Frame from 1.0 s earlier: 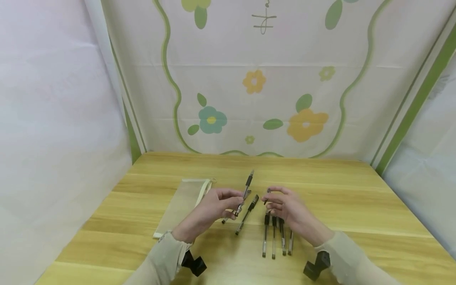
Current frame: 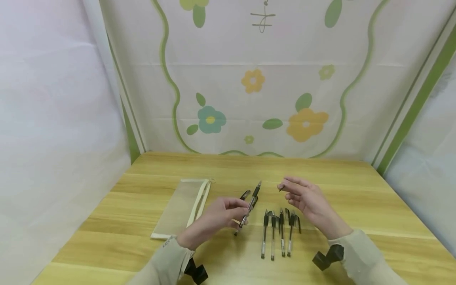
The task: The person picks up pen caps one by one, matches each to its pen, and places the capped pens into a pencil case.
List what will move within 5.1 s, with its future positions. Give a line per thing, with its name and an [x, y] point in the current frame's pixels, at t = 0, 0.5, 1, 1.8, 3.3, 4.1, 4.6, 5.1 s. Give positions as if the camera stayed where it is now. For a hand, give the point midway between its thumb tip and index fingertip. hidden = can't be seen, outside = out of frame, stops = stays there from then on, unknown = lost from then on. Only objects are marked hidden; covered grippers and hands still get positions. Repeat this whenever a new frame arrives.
black gel pen: [250, 205] [255, 210] [258, 215] [258, 215] [246, 199] [246, 200] [247, 199] [254, 202]
pen cap with black clip: [282, 186] [283, 186] [281, 188] [271, 197] [265, 197] [264, 198] [265, 197] [271, 194]
left hand: [250, 212] [254, 219] [257, 222] [257, 222] [240, 202] [240, 203] [240, 202] [250, 208]
right hand: [284, 181] [285, 181] [284, 183] [274, 191] [274, 199] [273, 199] [274, 198] [277, 191]

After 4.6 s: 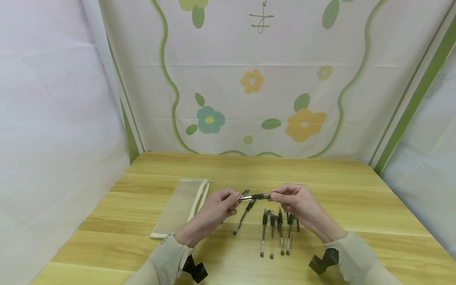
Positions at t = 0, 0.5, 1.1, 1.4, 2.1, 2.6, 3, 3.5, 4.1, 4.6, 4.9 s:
black gel pen: [246, 198] [252, 202] [257, 208] [257, 212] [257, 213] [251, 211] [247, 210] [243, 212] [249, 203] stops
pen cap with black clip: [264, 196] [270, 193] [267, 194] [264, 197] [261, 200] [257, 199] [253, 198] stops
left hand: [239, 201] [249, 207] [247, 231] [247, 234] [248, 237] [244, 235] [240, 233] [238, 232] [242, 220] [254, 227] [263, 229]
right hand: [273, 197] [276, 190] [269, 192] [266, 194] [262, 197] [260, 197] [256, 196] [254, 195] [274, 183] [285, 196] [279, 202]

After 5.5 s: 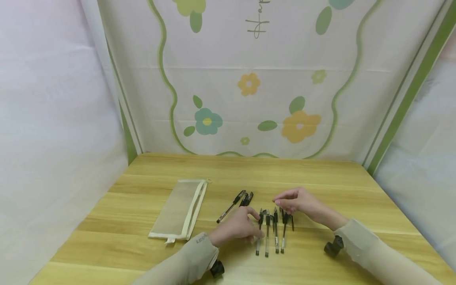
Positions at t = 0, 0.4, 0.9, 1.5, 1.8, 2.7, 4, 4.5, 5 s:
black gel pen: [259, 233] [257, 230] [255, 229] [255, 229] [255, 230] [253, 227] [254, 202] [248, 189] [248, 189]
left hand: [263, 231] [258, 235] [255, 238] [253, 241] [250, 241] [250, 239] [255, 215] [249, 202] [248, 201]
right hand: [277, 203] [278, 204] [278, 206] [280, 207] [280, 206] [280, 207] [279, 212] [270, 217] [265, 220]

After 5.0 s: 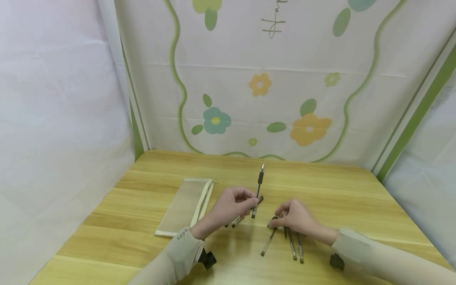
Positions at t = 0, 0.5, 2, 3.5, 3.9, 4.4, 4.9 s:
black gel pen: [259, 192] [259, 192] [261, 194] [260, 196] [265, 198] [273, 209] [273, 207]
pen cap with black clip: [272, 221] [272, 218] [271, 204] [281, 180] [294, 176] [291, 174] [284, 184]
left hand: [259, 204] [259, 205] [259, 207] [259, 208] [262, 212] [268, 221] [268, 219]
right hand: [273, 223] [272, 220] [287, 199] [279, 181] [296, 171] [295, 173] [287, 180]

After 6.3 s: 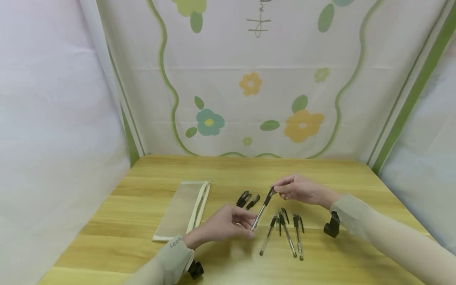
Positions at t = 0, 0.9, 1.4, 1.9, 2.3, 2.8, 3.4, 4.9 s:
black gel pen: [269, 234] [269, 234] [269, 234] [269, 234] [269, 234] [267, 231] [266, 229] [256, 212]
left hand: [256, 229] [248, 235] [248, 230] [262, 225] [270, 230] [268, 240] [264, 241] [257, 220]
right hand: [275, 192] [267, 198] [271, 191] [290, 202] [293, 207] [293, 210] [290, 213] [276, 225]

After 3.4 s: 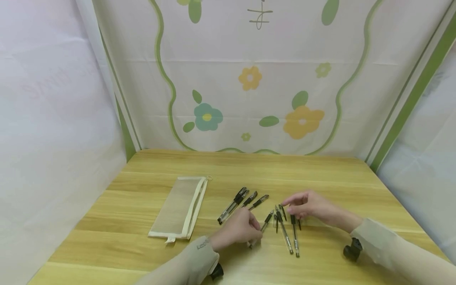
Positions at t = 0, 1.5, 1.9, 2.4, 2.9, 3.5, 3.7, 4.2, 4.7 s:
black gel pen: [263, 227] [254, 210] [254, 207] [255, 207] [260, 208] [266, 212] stops
pen cap with black clip: [276, 223] [275, 222] [276, 209] [285, 185] [291, 179] [287, 184] [283, 187] [277, 192] [279, 192]
left hand: [261, 239] [254, 218] [254, 215] [256, 215] [259, 218] [265, 222] [266, 223] [269, 221] [270, 222]
right hand: [287, 211] [273, 223] [276, 210] [286, 182] [293, 174] [289, 179] [285, 182] [282, 187] [283, 187]

